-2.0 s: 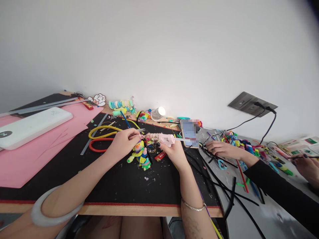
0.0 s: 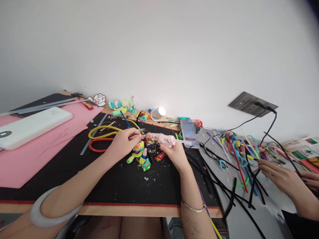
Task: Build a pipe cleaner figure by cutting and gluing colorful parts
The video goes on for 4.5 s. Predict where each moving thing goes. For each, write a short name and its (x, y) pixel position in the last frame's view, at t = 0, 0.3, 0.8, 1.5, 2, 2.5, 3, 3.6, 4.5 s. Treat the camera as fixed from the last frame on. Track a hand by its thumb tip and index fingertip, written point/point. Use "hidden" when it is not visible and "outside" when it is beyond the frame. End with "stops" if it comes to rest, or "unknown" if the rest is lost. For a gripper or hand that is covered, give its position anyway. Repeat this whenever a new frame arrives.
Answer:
multicolored pipe cleaner figure: (141, 155) (141, 155) (141, 155) (140, 154) (141, 153) (141, 153) (141, 153) (138, 151) (135, 150)
left hand: (141, 137)/(140, 140) (141, 137)/(141, 139) (141, 137)/(141, 139) (140, 137)/(140, 139) (140, 136)/(140, 138) (140, 136)/(140, 138) (140, 136)/(140, 138) (142, 130)/(143, 133) (141, 128)/(141, 132)
right hand: (159, 145)/(158, 139) (159, 145)/(158, 139) (159, 145)/(158, 138) (159, 145)/(159, 138) (160, 145)/(159, 137) (159, 146)/(157, 141) (160, 144)/(159, 138) (169, 142)/(170, 132) (155, 143)/(152, 144)

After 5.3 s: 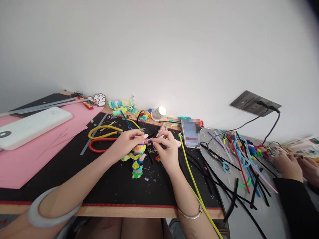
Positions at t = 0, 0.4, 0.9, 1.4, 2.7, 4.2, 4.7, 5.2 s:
left hand: (148, 136)/(146, 141) (147, 135)/(146, 139) (147, 135)/(146, 140) (147, 136)/(145, 140) (148, 136)/(148, 141) (148, 143)/(149, 146) (149, 144)/(149, 146) (148, 147)/(148, 146)
right hand: (154, 141)/(150, 139) (157, 140)/(153, 137) (153, 142)/(150, 140) (154, 142)/(151, 139) (155, 141)/(153, 147) (153, 147)/(153, 154) stops

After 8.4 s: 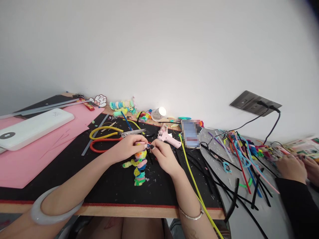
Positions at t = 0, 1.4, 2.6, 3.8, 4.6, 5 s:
multicolored pipe cleaner figure: (140, 164) (134, 158) (137, 158) stops
left hand: (147, 146)/(147, 148) (141, 140)/(142, 143) (143, 140)/(144, 143) (143, 141)/(144, 144) (146, 143)/(145, 144) (146, 143)/(146, 144)
right hand: (154, 146)/(155, 152) (148, 146)/(147, 146) (153, 140)/(149, 141) (152, 142)/(149, 142) (155, 142)/(153, 139) (152, 144)/(150, 141)

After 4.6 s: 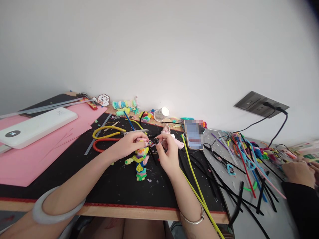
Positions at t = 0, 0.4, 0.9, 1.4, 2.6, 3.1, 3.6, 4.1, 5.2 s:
right hand: (158, 142)/(156, 139) (155, 144)/(153, 142) (155, 145)/(153, 142) (154, 145)/(153, 142) (153, 146)/(152, 147) (153, 145)/(152, 147) stops

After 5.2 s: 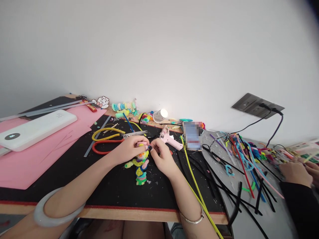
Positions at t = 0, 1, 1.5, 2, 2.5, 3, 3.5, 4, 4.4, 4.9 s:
multicolored pipe cleaner figure: (142, 163) (144, 162) (145, 157) (134, 142) (126, 133) (142, 163) (139, 161) stops
blue pipe cleaner: (129, 123) (129, 123) (129, 123) (129, 123) (129, 123) (129, 123) (129, 123) (128, 125) (125, 120) (135, 128)
left hand: (147, 148)/(148, 149) (149, 143)/(152, 141) (149, 143)/(149, 135) (136, 129)/(138, 126) (122, 120)/(124, 115) (150, 147)/(151, 143) (135, 143)/(141, 143) (137, 132)/(139, 130) (121, 118)/(119, 115) (114, 116)/(113, 115)
right hand: (153, 149)/(151, 151) (162, 141)/(160, 143) (169, 138)/(166, 138) (177, 138)/(175, 145) (179, 137)/(176, 139) (180, 136)/(176, 139) (180, 137)/(175, 140) (179, 137)/(174, 139) (179, 137)/(174, 140) (161, 144)/(160, 145)

